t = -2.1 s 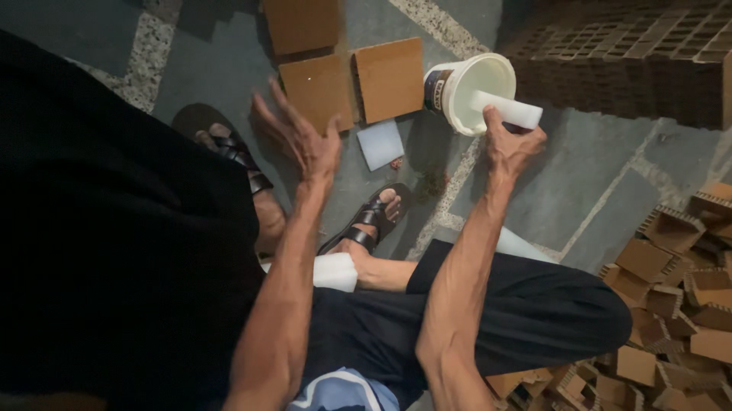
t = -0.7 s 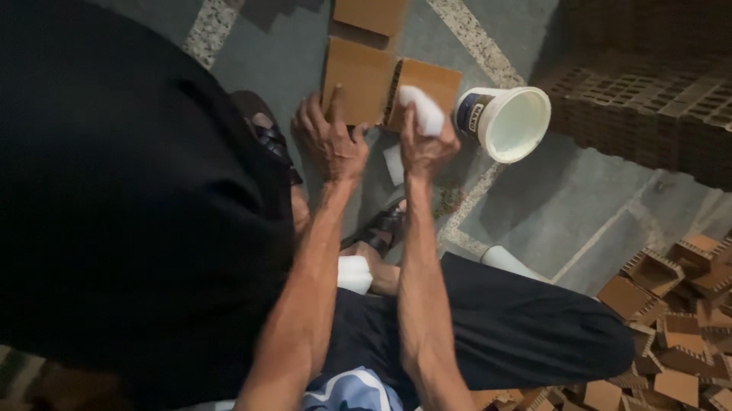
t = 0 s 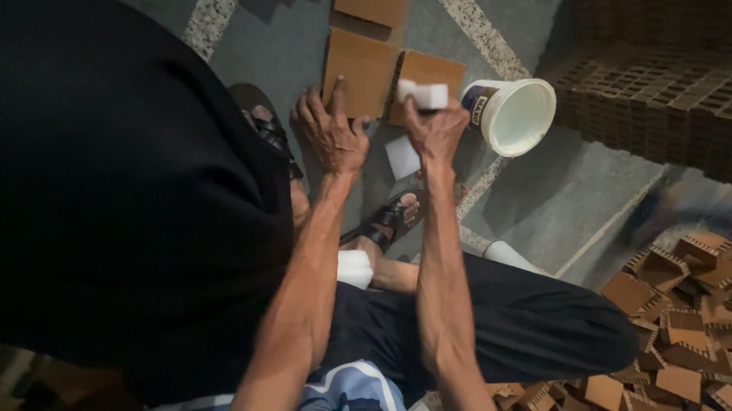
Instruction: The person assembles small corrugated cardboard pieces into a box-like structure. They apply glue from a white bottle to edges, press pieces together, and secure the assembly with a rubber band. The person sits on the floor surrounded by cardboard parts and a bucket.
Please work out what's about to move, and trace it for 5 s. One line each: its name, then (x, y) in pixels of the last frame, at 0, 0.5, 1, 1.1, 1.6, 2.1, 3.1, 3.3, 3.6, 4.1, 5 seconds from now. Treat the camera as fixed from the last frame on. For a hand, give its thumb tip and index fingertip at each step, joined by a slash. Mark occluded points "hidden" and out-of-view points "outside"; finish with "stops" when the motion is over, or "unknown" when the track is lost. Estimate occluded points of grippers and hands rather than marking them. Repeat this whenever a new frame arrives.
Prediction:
long white foam glue applicator: (423, 95) (439, 102) (419, 130) (432, 144) (514, 193) (500, 177) (499, 174) stops
square honeycomb cardboard piece: (428, 87) (428, 87) (428, 87) (428, 87) (428, 87) (428, 87) (428, 87) (428, 87) (429, 98) (414, 96) (403, 106)
two-panel folding honeycomb cardboard piece: (365, 34) (366, 34) (369, 31) (369, 36) (369, 39) (377, 40) (382, 40) (380, 37) (378, 37) (384, 41) (378, 65)
left hand: (364, 118)/(340, 79) (365, 118)/(342, 79) (365, 117)/(337, 76) (366, 116)/(325, 75) (364, 112)/(330, 82) (372, 119)/(343, 83) (374, 115)/(348, 79) (372, 116)/(344, 79) (367, 117)/(342, 71) (367, 119)/(346, 72) outside
right hand: (408, 99)/(418, 103) (425, 101)/(433, 97) (407, 129)/(415, 128) (421, 141)/(424, 143) (515, 200)/(508, 190) (487, 187)/(485, 181) (472, 177)/(462, 165) (448, 134)/(456, 129) (443, 119)/(473, 120) (410, 115)/(434, 98) (398, 124)/(426, 114)

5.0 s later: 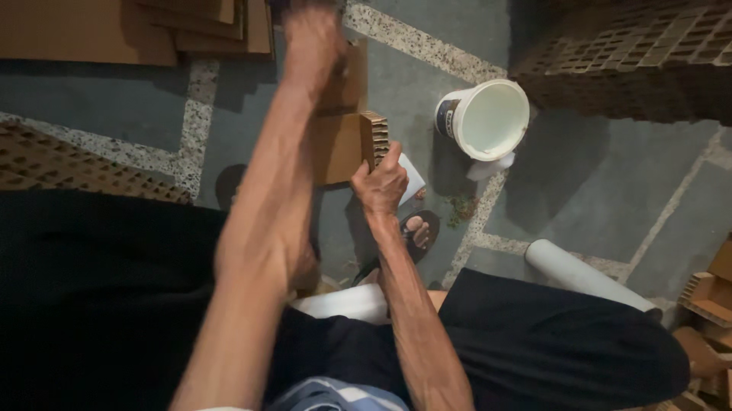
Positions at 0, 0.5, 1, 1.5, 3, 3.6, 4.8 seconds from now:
two-panel folding honeycomb cardboard piece: (339, 112) (341, 122) (339, 144) (344, 149) (348, 138) stops
left hand: (324, 35)/(317, 11) (331, 86)/(345, 66) (348, 130)/(365, 110) (373, 137)/(369, 107) (381, 146)/(374, 114) (382, 154)/(375, 120) (379, 164)/(376, 117)
right hand: (366, 161)/(388, 143) (366, 158)/(392, 144) (359, 156)/(388, 148) (375, 157)/(386, 140) (448, 202)/(451, 198) (395, 173)/(393, 174) (412, 171)/(407, 169)

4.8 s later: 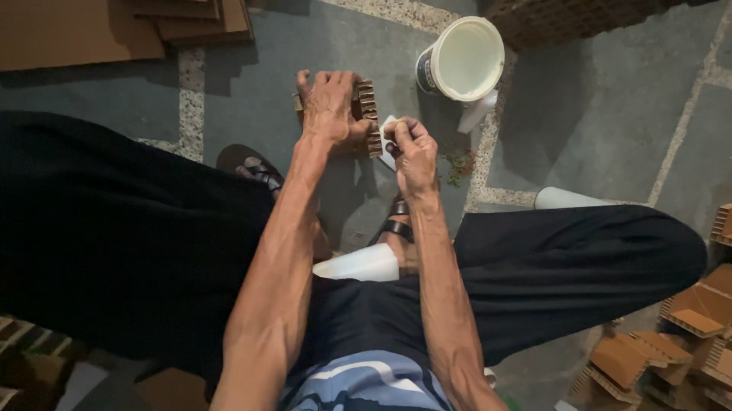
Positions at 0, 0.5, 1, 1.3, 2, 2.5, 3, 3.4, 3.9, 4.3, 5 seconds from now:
thin yellow rubber band: (383, 130) hidden hidden hidden hidden (341, 136) (337, 140) (334, 139) (337, 138) (339, 142) hidden
left hand: (369, 126)/(357, 80) (370, 123)/(357, 80) (369, 121)/(357, 79) (362, 106)/(359, 82) (358, 110)/(352, 81) (297, 96)/(290, 76) (263, 94)/(269, 85) (280, 102)/(282, 84) (293, 117)/(289, 87) (286, 110)/(280, 97) (361, 139)/(338, 123)
right hand: (400, 124)/(395, 123) (382, 127)/(394, 117) (354, 158)/(384, 118) (362, 105)/(381, 69) (364, 107)/(364, 68) (355, 122)/(360, 80) (351, 121)/(358, 81) (348, 123)/(358, 79) (349, 121)/(359, 81) (348, 123)/(359, 82) (345, 120)/(368, 79)

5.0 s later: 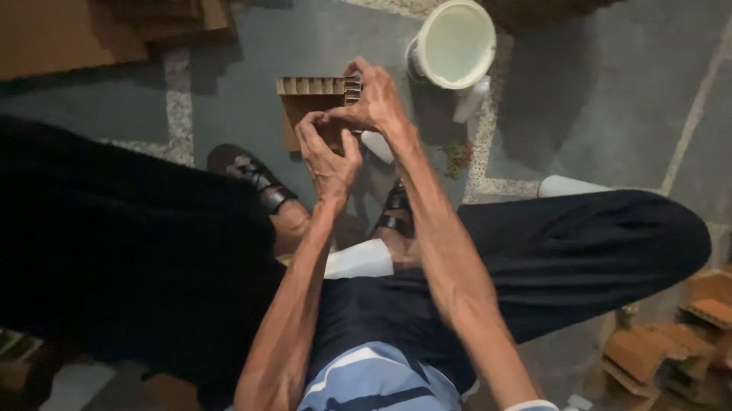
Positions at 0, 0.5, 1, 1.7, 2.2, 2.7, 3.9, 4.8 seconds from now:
square white foam pad: (379, 144) (385, 131) (433, 116) (446, 222) (453, 242) (459, 264) (463, 249) (473, 245)
square honeycomb cardboard piece: (352, 112) (350, 106) (359, 117) (359, 224) (360, 237) (365, 247) (370, 246) (373, 250)
two-panel folding honeycomb cardboard piece: (309, 103) (312, 91) (329, 72) (396, 159) (413, 180) (424, 187) (432, 184) (435, 187)
thin yellow rubber band: hidden hidden hidden (366, 207) (376, 222) (381, 230) (384, 231) (391, 240)
left hand: (343, 132)/(319, 116) (360, 132)/(336, 101) (345, 114)/(326, 109) (334, 196)/(329, 186) (346, 204)/(331, 189) (351, 212)/(338, 194) (354, 215)/(341, 195) (366, 223)/(349, 199)
right hand: (328, 114)/(349, 71) (383, 146)/(408, 111) (418, 123)/(437, 120) (428, 222)/(434, 195) (429, 250)/(433, 237) (434, 265)/(440, 255) (437, 251)/(444, 237) (448, 248)/(454, 238)

